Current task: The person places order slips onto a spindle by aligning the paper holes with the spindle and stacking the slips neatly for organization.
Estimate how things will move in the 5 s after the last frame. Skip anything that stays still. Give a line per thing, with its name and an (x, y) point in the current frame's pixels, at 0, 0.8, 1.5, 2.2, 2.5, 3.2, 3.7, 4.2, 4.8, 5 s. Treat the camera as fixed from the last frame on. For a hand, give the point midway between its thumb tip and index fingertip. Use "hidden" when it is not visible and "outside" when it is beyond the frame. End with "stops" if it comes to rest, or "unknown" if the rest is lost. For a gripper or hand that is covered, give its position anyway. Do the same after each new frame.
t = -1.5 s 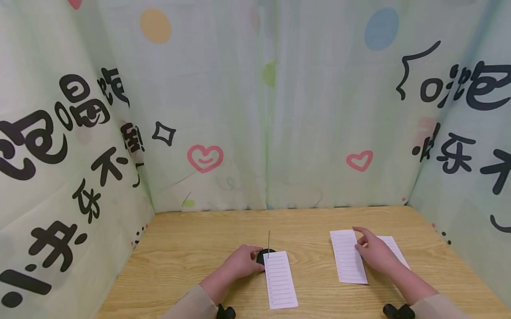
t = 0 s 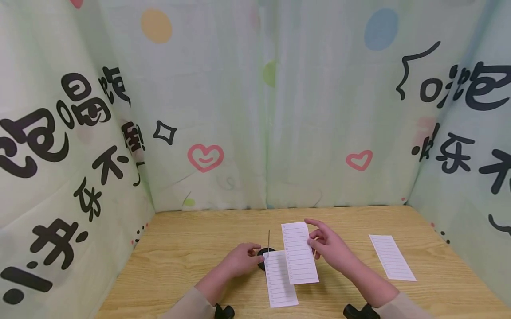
white lined order slip: (299, 253) (281, 251) (279, 252) (279, 252) (279, 253) (280, 264) (281, 276) (282, 280) stops
left hand: (270, 250) (275, 225) (276, 228) (275, 227) (275, 228) (274, 239) (274, 248) (273, 255) stops
right hand: (312, 228) (295, 227) (293, 228) (292, 228) (293, 229) (292, 239) (291, 250) (291, 256) (297, 255) (306, 254)

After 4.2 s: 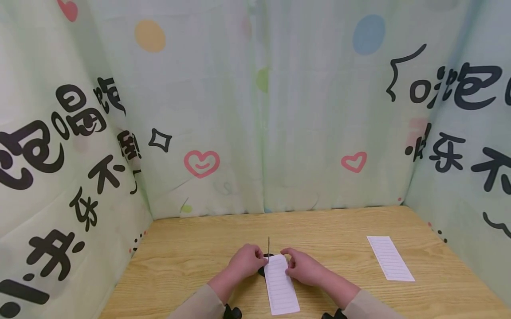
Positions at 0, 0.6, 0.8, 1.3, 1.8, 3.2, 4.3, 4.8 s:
white lined order slip: (390, 258) (390, 258) (390, 258) (390, 258) (390, 258) (385, 262) (376, 260) (365, 259)
right hand: (289, 260) (295, 259) (304, 257) (340, 248) (377, 242) (385, 247) (387, 240) (377, 237)

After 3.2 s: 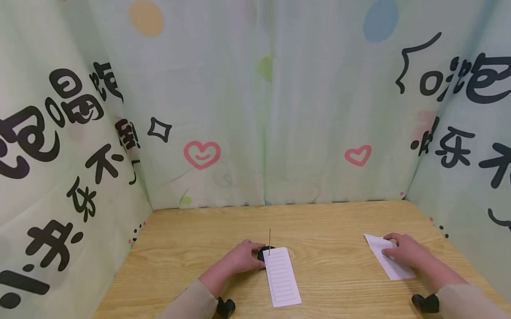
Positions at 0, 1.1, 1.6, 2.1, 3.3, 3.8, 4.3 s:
white lined order slip: (387, 258) (379, 257) (368, 255) (349, 253) (298, 248) (287, 251) (283, 252)
left hand: (272, 253) (272, 253) (272, 253) (272, 253) (270, 232) (276, 224) (278, 227)
right hand: (387, 242) (389, 235) (379, 233) (358, 229) (309, 222) (297, 225) (294, 225)

